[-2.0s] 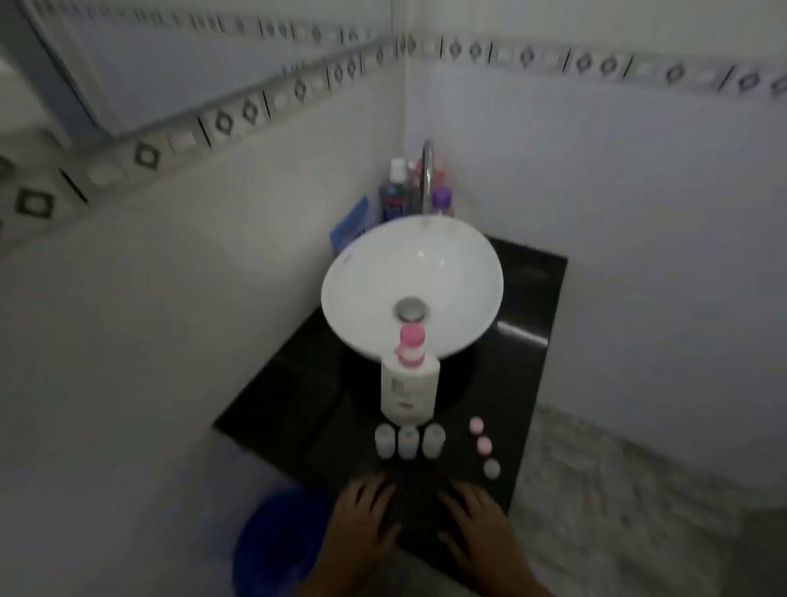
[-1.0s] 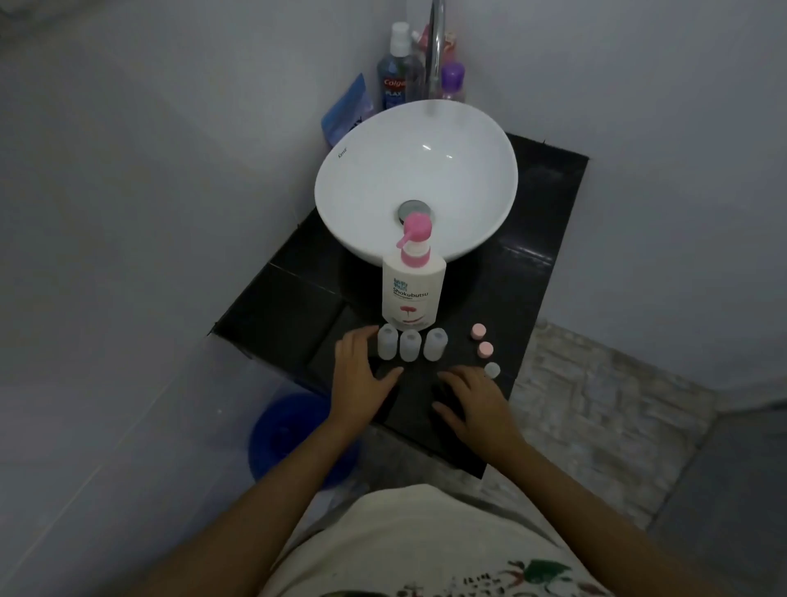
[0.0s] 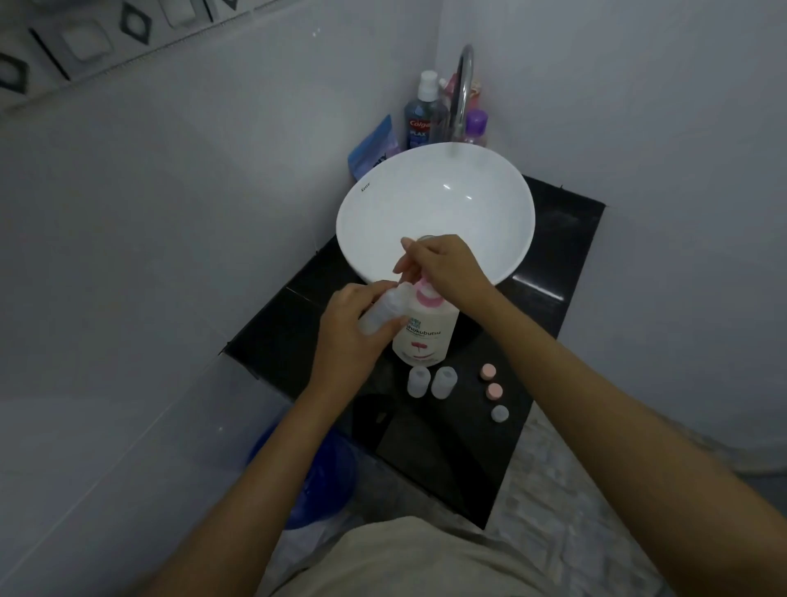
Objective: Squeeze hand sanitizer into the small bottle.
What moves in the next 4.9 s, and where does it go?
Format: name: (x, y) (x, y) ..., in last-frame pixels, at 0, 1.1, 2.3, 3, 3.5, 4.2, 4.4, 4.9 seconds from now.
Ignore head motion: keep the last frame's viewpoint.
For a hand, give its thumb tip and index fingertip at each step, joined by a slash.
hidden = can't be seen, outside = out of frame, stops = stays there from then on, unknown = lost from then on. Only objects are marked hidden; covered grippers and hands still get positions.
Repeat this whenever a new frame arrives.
small translucent plastic bottle: (385, 309) (385, 295) (386, 302) (387, 292) (385, 294) (386, 298) (382, 290) (383, 288)
left hand: (408, 315)/(399, 287) (410, 299)/(395, 269) (408, 308)/(397, 280) (409, 297)/(393, 266) (406, 302)/(393, 271) (406, 307)/(394, 277) (405, 296)/(393, 266) (407, 295)/(393, 265)
right hand: (405, 239)/(399, 271) (413, 232)/(395, 257) (418, 247)/(396, 273) (419, 237)/(397, 261) (421, 237)/(397, 261) (419, 245)/(397, 270) (421, 234)/(399, 258) (421, 234)/(398, 259)

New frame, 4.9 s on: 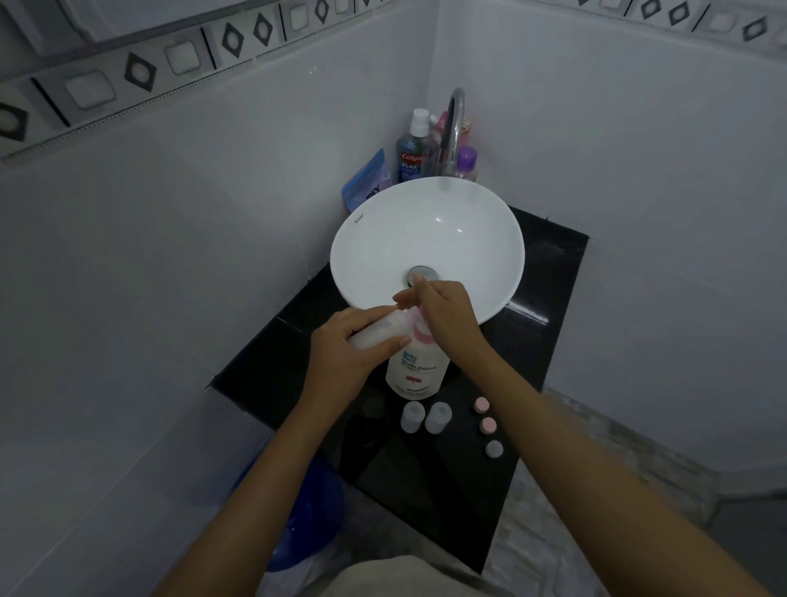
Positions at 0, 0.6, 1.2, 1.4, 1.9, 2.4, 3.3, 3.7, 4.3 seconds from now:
small translucent plastic bottle: (381, 329) (382, 330) (385, 336) (381, 336) (369, 346) (381, 413) (385, 414) stops
small translucent plastic bottle: (412, 416) (412, 416) (412, 416) (412, 416) (412, 416) (412, 416) (414, 413) (381, 353) (376, 340)
left hand: (405, 336)/(391, 305) (404, 341)/(393, 306) (404, 343)/(398, 312) (398, 346)/(393, 314) (384, 354)/(375, 322) (390, 419)/(386, 402) (420, 418)/(413, 398) (392, 360)/(383, 340) (395, 345)/(381, 320)

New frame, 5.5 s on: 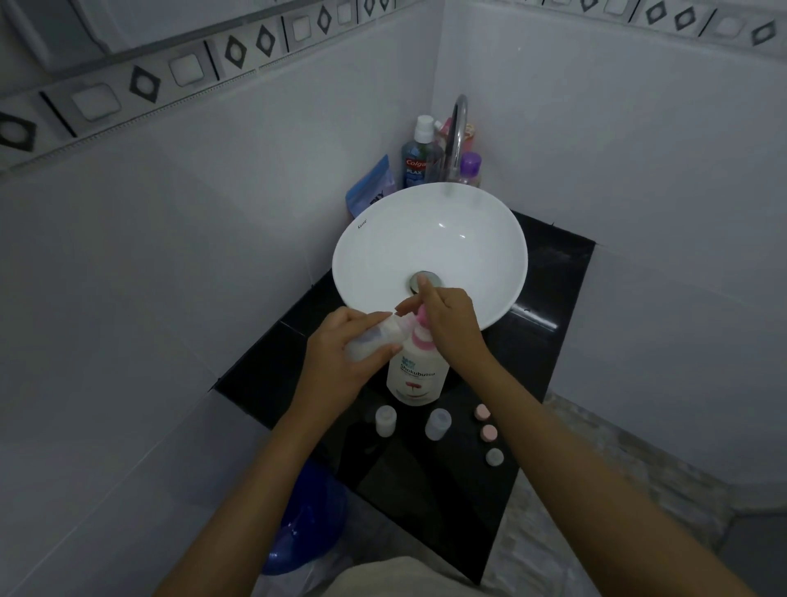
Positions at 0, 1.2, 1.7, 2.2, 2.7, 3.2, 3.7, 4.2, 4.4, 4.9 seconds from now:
right hand: (427, 275)/(400, 306) (426, 281)/(404, 309) (425, 277)/(402, 307) (421, 278)/(401, 306) (415, 282)/(399, 308) (416, 288)/(400, 316) (414, 294)/(396, 320) (414, 285)/(396, 308) stops

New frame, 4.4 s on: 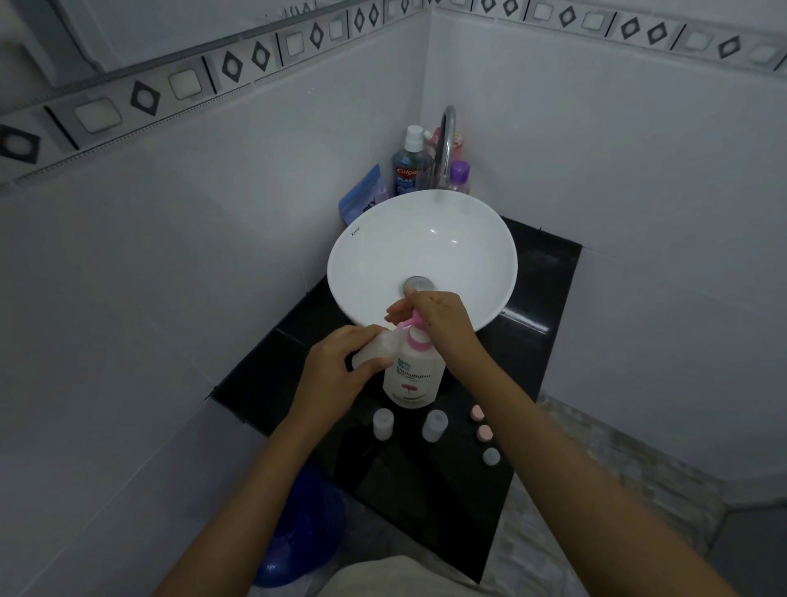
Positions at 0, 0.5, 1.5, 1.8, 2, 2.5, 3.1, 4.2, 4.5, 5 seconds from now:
small translucent plastic bottle: (378, 348) (379, 347) (409, 422) stops
small translucent plastic bottle: (434, 426) (434, 426) (434, 426) (434, 426) (434, 426) (434, 426) (437, 428) (371, 346) (371, 341) (369, 340)
left hand: (390, 358)/(386, 324) (388, 355)/(386, 322) (416, 427)/(415, 404) (411, 428)/(411, 407) (409, 432)/(414, 407) (417, 441)/(409, 406) (441, 434)/(437, 414) (392, 352)/(380, 319) stops

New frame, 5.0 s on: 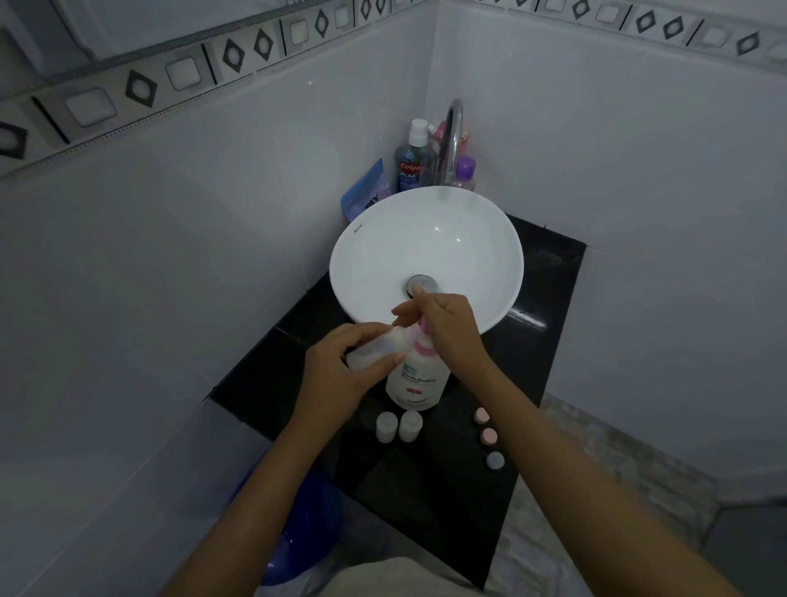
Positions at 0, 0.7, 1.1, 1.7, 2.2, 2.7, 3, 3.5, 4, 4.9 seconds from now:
small translucent plastic bottle: (379, 348) (381, 346) (380, 341) (380, 341) (380, 341) (383, 343) (384, 347) (382, 343) (381, 346) (362, 344)
left hand: (402, 354)/(389, 326) (402, 351)/(395, 326) (402, 347)/(397, 320) (404, 347)/(398, 321) (401, 349)/(393, 321) (404, 351)/(395, 322) (404, 355)/(395, 327) (404, 352)/(396, 323) (398, 355)/(389, 324) (369, 353)/(362, 318)

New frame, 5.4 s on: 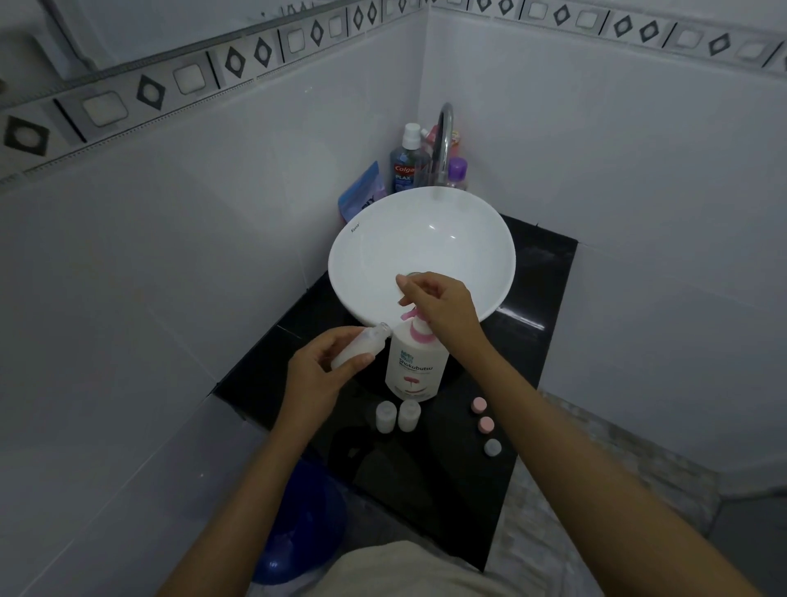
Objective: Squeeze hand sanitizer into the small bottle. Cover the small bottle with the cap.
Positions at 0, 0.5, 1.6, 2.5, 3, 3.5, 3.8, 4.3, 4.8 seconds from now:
small translucent plastic bottle: (360, 347) (371, 372) (390, 411) (407, 422) (415, 422) (414, 426) (414, 427) (411, 421) (407, 415)
small pink bottle cap: (478, 405) (478, 405) (469, 388) (453, 418) (462, 419) (462, 425) (461, 425) (456, 418) (450, 411)
left hand: (369, 356)/(365, 328) (379, 381)/(379, 353) (396, 417)/(397, 396) (415, 424)/(418, 399) (423, 424)/(426, 398) (422, 428)/(425, 402) (424, 428)/(427, 402) (421, 422)/(424, 397) (419, 423)/(421, 397)
right hand: (398, 276)/(400, 288) (444, 272)/(431, 292) (469, 385)/(472, 384) (455, 404)/(452, 408) (462, 420)/(457, 407) (463, 406)/(459, 416) (458, 402)/(455, 417) (455, 411)/(452, 408) (448, 414)/(441, 404)

